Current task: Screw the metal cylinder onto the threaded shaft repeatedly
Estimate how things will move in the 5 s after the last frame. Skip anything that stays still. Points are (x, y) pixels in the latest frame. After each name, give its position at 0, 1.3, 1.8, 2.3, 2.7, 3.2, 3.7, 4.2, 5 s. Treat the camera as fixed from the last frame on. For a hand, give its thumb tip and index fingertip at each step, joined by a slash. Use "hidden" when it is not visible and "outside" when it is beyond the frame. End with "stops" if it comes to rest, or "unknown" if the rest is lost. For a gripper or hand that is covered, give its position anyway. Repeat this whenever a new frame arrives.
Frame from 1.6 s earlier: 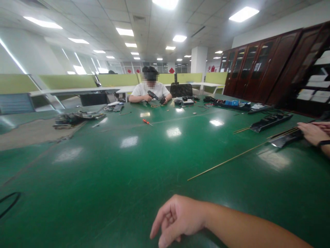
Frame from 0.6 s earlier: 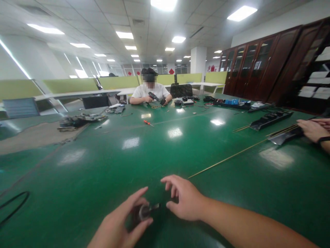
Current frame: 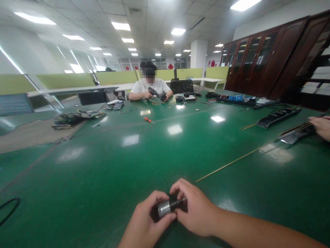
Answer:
right hand: (180, 212)/(172, 198) (178, 212)/(174, 207) (178, 212)/(175, 208) (178, 212)/(176, 208) stops

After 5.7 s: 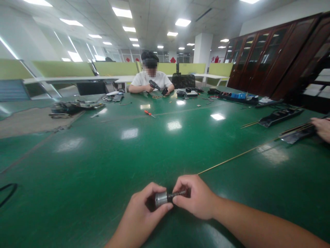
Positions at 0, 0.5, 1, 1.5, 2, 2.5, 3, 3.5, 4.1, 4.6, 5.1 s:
silver metal cylinder with dark shaft: (163, 198) (163, 198) (162, 197) (162, 196) (162, 196) (161, 194) (160, 195) (160, 194) stops
small metal coil spring: (179, 194) (179, 193) (178, 193) (178, 191) (178, 191) (179, 189) (179, 188) (179, 187) (180, 186) stops
left hand: (169, 203)/(167, 196) (168, 203)/(166, 196) (168, 202)/(165, 195) (167, 200)/(164, 194) (167, 199)/(164, 194) (166, 198)/(163, 192) (165, 197)/(162, 191) (165, 196)/(162, 190) stops
right hand: (175, 201)/(176, 200) (174, 201)/(176, 199) (175, 200)/(177, 198) (174, 198)/(176, 197) (173, 198)/(177, 196) (174, 196)/(178, 194) (175, 194)/(178, 194) (175, 193)/(178, 193) stops

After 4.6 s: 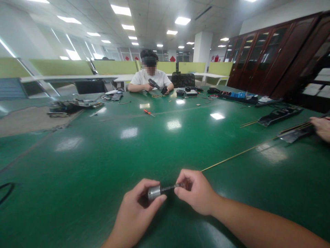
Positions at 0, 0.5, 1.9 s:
left hand: (162, 194)/(160, 187) (163, 194)/(160, 187) (159, 187)/(152, 181)

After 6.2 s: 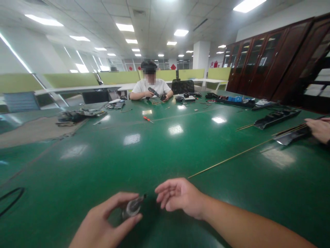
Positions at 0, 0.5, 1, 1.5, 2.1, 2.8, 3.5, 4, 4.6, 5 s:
silver metal cylinder with dark shaft: hidden (150, 193) (153, 196) (153, 196) (154, 197) (154, 198) stops
small metal coil spring: hidden (159, 189) (163, 193) (164, 192) (164, 193) (165, 194) (165, 195) stops
right hand: (162, 214)/(156, 193) (171, 198)/(160, 184) (166, 202)/(160, 189) (165, 204)/(159, 195) (162, 200)/(160, 199) (161, 200)/(161, 202) (162, 201)/(162, 203) stops

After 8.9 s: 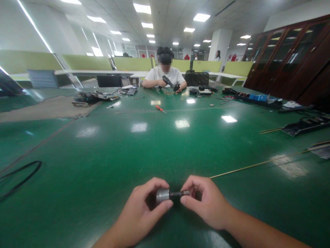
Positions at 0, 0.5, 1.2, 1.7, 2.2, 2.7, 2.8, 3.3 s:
left hand: (169, 200)/(169, 193) (169, 199)/(168, 192) (169, 199)/(169, 191) (169, 199)/(168, 192) (168, 198)/(168, 191) (167, 198)/(167, 190) (167, 197)/(167, 190) (166, 194)/(166, 190)
right hand: (182, 200)/(183, 198) (182, 198)/(184, 197) (184, 198)/(187, 196) (184, 197)/(188, 195) stops

